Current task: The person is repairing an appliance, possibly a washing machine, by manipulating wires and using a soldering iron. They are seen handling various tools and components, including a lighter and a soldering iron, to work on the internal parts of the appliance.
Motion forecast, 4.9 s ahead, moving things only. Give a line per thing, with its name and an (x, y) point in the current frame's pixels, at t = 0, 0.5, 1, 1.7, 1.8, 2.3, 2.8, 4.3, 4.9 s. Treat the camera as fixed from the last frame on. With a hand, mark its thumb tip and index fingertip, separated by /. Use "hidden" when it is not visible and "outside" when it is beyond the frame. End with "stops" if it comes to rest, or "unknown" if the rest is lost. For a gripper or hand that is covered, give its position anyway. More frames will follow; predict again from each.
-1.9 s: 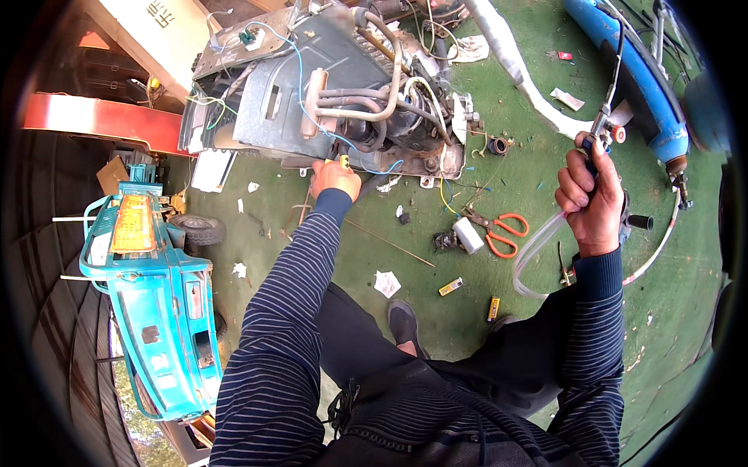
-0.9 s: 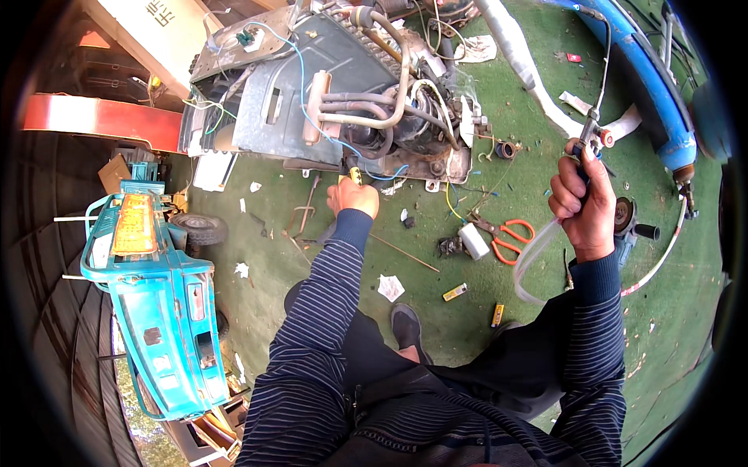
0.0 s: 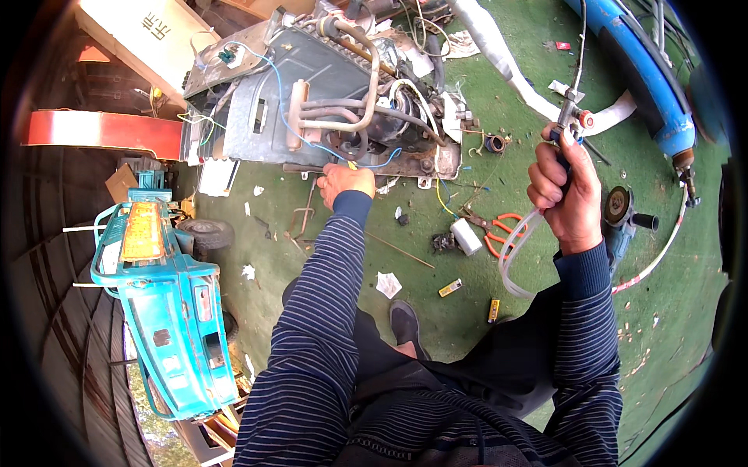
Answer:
gas brazing torch with blue handle: (566, 114) (569, 115) (563, 124) (491, 199) (465, 204) (397, 177) (398, 176) (384, 176) (383, 178)
yellow-handled pliers: (352, 165) (357, 162) (353, 162) (394, 264) (396, 280) (421, 301) stops
thin copper brazing rod: (387, 244) (387, 244) (387, 244) (387, 244) (387, 244) (387, 244) (387, 243) (307, 222) (307, 221)
left hand: (357, 174)/(332, 173) (359, 170)/(334, 173) (366, 169)/(352, 173) (395, 291)/(388, 282) (408, 301)/(402, 299) (415, 283)/(404, 282) (389, 241)/(389, 249) (319, 194)/(315, 185) (317, 193)/(315, 182)
right hand: (571, 133)/(548, 136) (573, 133)/(549, 135) (564, 144)/(542, 146) (478, 212)/(477, 215) (461, 218)/(462, 222) (392, 187)/(395, 192) (394, 188)/(397, 192) (384, 188)/(393, 196) (382, 190)/(390, 193)

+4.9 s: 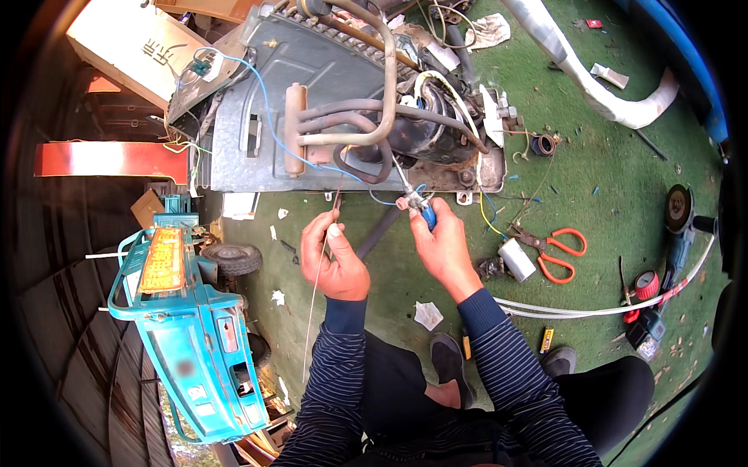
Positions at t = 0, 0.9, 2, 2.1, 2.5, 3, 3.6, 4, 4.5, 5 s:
left hand: (332, 227)/(329, 213) (332, 224)/(328, 212) (329, 224)/(324, 212) (329, 224)/(324, 211) (331, 218)/(327, 206) (331, 215)/(328, 203) stops

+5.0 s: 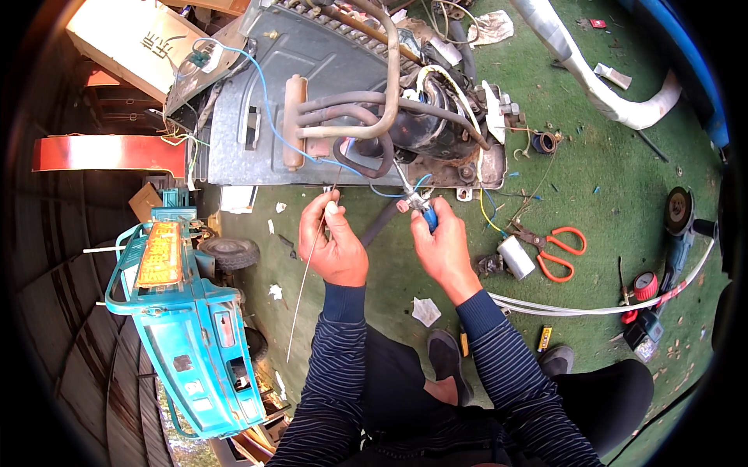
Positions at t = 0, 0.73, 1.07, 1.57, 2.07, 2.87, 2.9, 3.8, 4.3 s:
gas brazing torch with blue handle: (416, 200) (414, 199) (416, 195) (413, 195) (417, 189) (628, 113) (618, 99) (419, 98) (397, 109)
thin copper brazing rod: (311, 253) (310, 254) (310, 254) (317, 245) (319, 246) (201, 266) (192, 266) (198, 288) (204, 269)
right hand: (416, 216)/(426, 215) (415, 213)/(427, 217) (417, 210)/(428, 215) (416, 209)/(426, 212) (419, 206)/(429, 208) (618, 170)/(615, 160) (617, 155)/(613, 146) (408, 114)/(438, 129) (387, 119)/(419, 141)

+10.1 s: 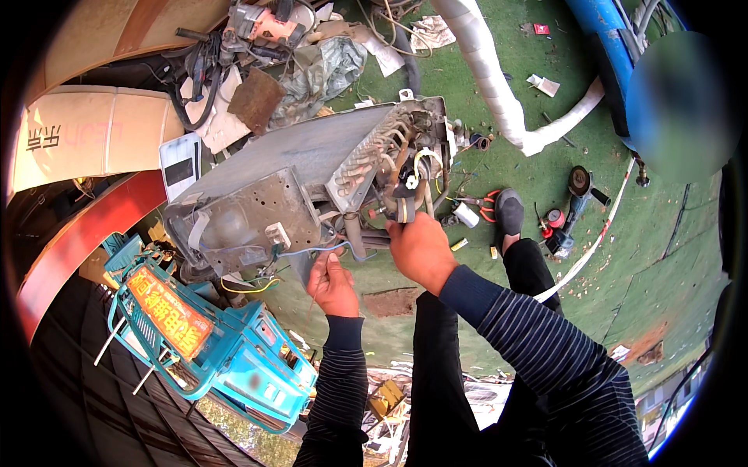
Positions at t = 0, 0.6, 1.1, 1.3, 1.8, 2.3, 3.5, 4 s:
gas brazing torch with blue handle: (404, 207) (406, 210) (427, 242) (444, 240) (470, 272) (481, 289) (463, 222) (451, 204)
thin copper brazing rod: (333, 252) (334, 252) (344, 310) (353, 324) (361, 347) (354, 367) (313, 337) (320, 310)
left hand: (331, 257)/(333, 247) (332, 256)/(334, 246) (347, 303)/(343, 291) (354, 313)/(351, 301) (363, 338)/(363, 326) (354, 349)/(354, 343) (318, 340)/(316, 324) (327, 294)/(324, 277)
right hand: (392, 225)/(404, 233) (399, 230)/(411, 235) (434, 263)/(443, 249) (451, 260)/(460, 243) (463, 290)/(475, 272) (477, 307)/(489, 285) (466, 224)/(468, 237) (456, 204)/(463, 219)

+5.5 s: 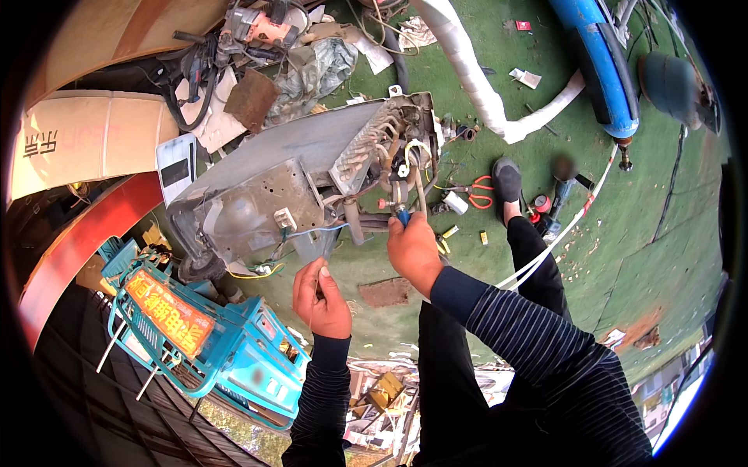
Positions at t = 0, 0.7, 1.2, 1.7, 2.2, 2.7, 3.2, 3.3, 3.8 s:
thin copper brazing rod: (319, 269) (315, 242) (311, 239) (305, 241) (308, 238) (309, 310) (316, 268) (315, 262) (313, 257)
left hand: (323, 273)/(322, 262) (315, 245)/(317, 238) (311, 240)/(314, 235) (305, 242)/(314, 240) (308, 235)/(317, 238) (298, 341)/(300, 333) (312, 274)/(315, 268) (312, 269)/(314, 263) (312, 260)/(313, 256)

